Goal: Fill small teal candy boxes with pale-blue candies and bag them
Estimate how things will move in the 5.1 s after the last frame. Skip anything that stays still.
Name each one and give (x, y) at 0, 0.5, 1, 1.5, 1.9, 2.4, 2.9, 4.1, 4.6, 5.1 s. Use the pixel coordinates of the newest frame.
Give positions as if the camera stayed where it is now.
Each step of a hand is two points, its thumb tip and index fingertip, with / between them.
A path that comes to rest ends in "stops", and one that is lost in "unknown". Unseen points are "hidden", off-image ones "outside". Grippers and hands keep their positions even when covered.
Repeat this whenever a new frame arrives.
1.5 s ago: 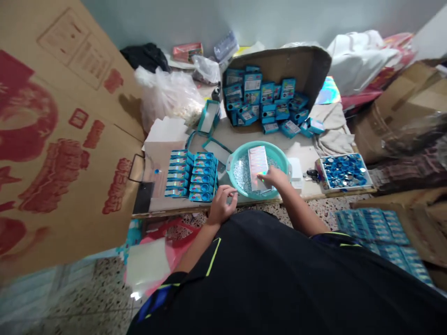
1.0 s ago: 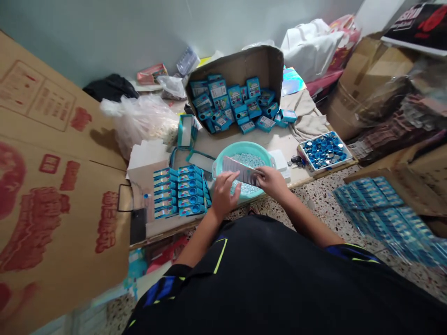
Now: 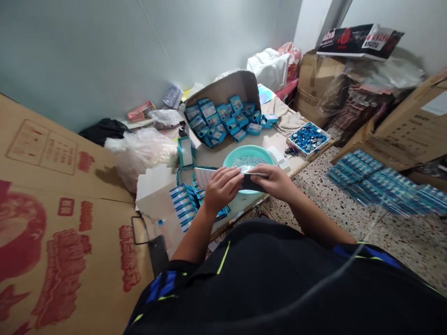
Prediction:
holographic sticker sheet: (229, 179) (213, 186) (216, 195) (208, 185) (209, 177) (218, 178) (217, 178) (240, 172) stops
small holographic sticker strip: hidden hidden hidden hidden hidden hidden hidden (215, 213) (215, 212) (206, 215)
left hand: (241, 183)/(246, 177) (225, 190)/(230, 183) (221, 189)/(222, 185) (222, 178)/(225, 173) (226, 178)/(232, 172) (235, 172)/(236, 172) (232, 172)/(239, 165) (211, 216)/(206, 223) (211, 216)/(208, 221) (216, 215)/(215, 213)
right hand: (251, 178)/(245, 178) (233, 185)/(227, 186) (225, 186)/(223, 187) (228, 174)/(226, 178) (234, 169)/(231, 174) (241, 167)/(239, 174) (240, 163)/(238, 169) (239, 188)/(232, 185) (217, 207)/(216, 207) (213, 211)/(197, 214)

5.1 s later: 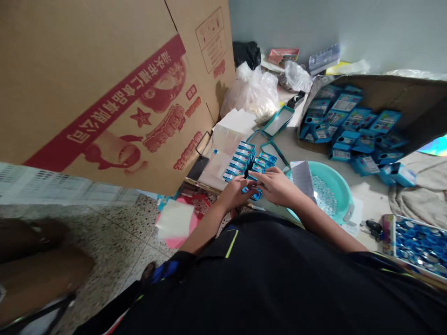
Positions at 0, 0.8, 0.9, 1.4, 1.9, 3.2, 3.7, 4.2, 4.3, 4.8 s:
holographic sticker sheet: (304, 182) (304, 182) (304, 182) (304, 182) (304, 182) (301, 181) (276, 180) (238, 184) (231, 185) (230, 188)
small holographic sticker strip: (251, 182) (255, 181) (256, 181) (258, 195) (259, 194) hidden hidden hidden hidden hidden
left hand: (257, 191)/(257, 188) (257, 174)/(256, 176) (257, 176)/(257, 176) (259, 187)/(255, 187) (255, 187)/(253, 188) (256, 193)/(260, 193) (287, 192)/(288, 184) (258, 188)/(267, 183) (252, 188)/(261, 185) (252, 192)/(259, 180)
right hand: (258, 186)/(247, 175) (254, 181)/(260, 173) (255, 183)/(262, 174) (259, 197)/(262, 198) (264, 195)/(265, 191) (304, 190)/(312, 182) (291, 191)/(288, 190) (263, 190)/(263, 190) (258, 190)/(258, 189) (262, 188)/(262, 188)

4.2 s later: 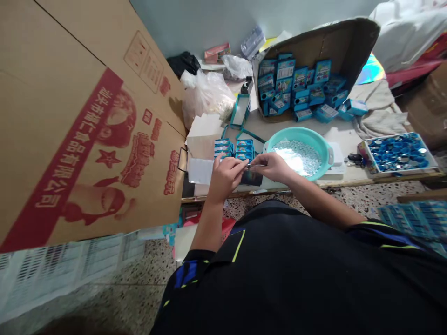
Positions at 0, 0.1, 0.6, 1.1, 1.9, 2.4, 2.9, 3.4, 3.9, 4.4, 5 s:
holographic sticker sheet: (223, 173) (219, 175) (221, 177) (241, 168) (272, 134) (283, 151) stops
small holographic sticker strip: hidden hidden hidden hidden (263, 171) (252, 165) (244, 158) (244, 159) (242, 163) (241, 155) (248, 171)
left hand: (244, 170)/(250, 162) (240, 172)/(245, 166) (240, 176)/(241, 162) (257, 156)/(260, 152) (260, 166)/(255, 169) (248, 160)/(238, 161) (243, 158)/(230, 158) (251, 162)/(246, 155) (239, 158)/(234, 160) (240, 156)/(234, 154) (244, 166)/(246, 167)
right hand: (249, 169)/(250, 170) (244, 170)/(245, 171) (246, 166)/(247, 168) (262, 151)/(263, 156) (298, 130)/(296, 132) (281, 149)/(276, 144) (253, 160)/(247, 154) (257, 161)/(242, 158) (241, 163)/(245, 164) (243, 160)/(248, 162) (250, 171)/(255, 174)

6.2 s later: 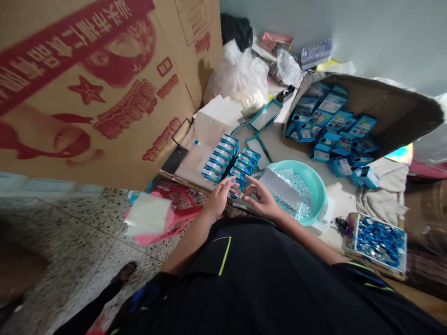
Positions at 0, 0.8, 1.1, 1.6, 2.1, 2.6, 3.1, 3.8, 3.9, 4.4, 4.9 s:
holographic sticker sheet: (281, 191) (281, 191) (281, 191) (277, 187) (308, 200) (305, 222) (271, 198) (183, 195) (193, 192) (248, 171) (257, 182)
left hand: (230, 180)/(237, 178) (234, 180)/(237, 181) (230, 179)/(233, 175) (233, 183)/(242, 185) (294, 188)/(283, 188) (290, 202)/(290, 197) (257, 177)/(262, 169) (231, 192)/(239, 175) (231, 186)/(240, 179) (255, 171)/(263, 162) (259, 186)/(264, 176)
right hand: (244, 198)/(243, 178) (239, 187)/(245, 169) (238, 186)/(246, 169) (279, 185)/(280, 176) (294, 197)/(283, 192) (306, 193)/(297, 187) (290, 179)/(287, 188) (231, 189)/(224, 183) (235, 195)/(225, 185) (270, 177)/(268, 172) (276, 174)/(271, 170)

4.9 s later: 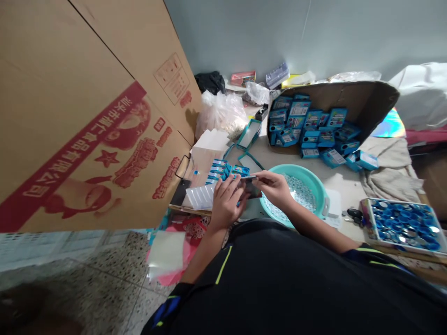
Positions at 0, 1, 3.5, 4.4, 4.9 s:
holographic sticker sheet: (223, 193) (218, 198) hidden (260, 201) (256, 211)
small holographic sticker strip: hidden hidden (257, 199) (234, 194) (233, 191)
left hand: (245, 196)/(247, 187) (244, 189)/(247, 183) (251, 201)/(250, 203) (221, 195)/(223, 185) (227, 194)/(227, 186)

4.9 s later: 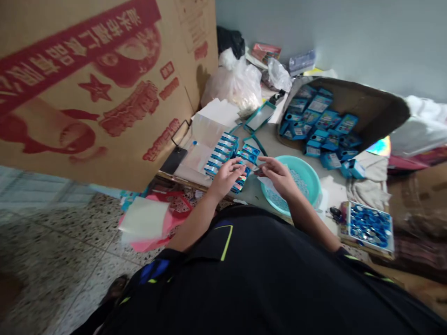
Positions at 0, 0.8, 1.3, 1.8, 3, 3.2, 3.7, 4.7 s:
holographic sticker sheet: (278, 189) (287, 182) (286, 178) (289, 178) (284, 180) (281, 177) (287, 180) (284, 186)
small holographic sticker strip: (251, 167) (252, 159) (264, 165) (268, 162) (270, 160) (269, 160) (253, 169) hidden
left hand: (245, 168)/(242, 161) (254, 158)/(251, 161) (262, 170)/(262, 165) (254, 163)/(263, 161) (255, 159)/(258, 150) (261, 159)/(260, 161) (247, 167)/(247, 169) (240, 166)/(244, 166)
right hand: (263, 169)/(259, 162) (276, 158)/(270, 161) (269, 157)/(268, 159) (278, 157)/(278, 159) (285, 158)/(283, 162) (279, 158)/(277, 162) (262, 168)/(260, 171) (280, 179)/(278, 179)

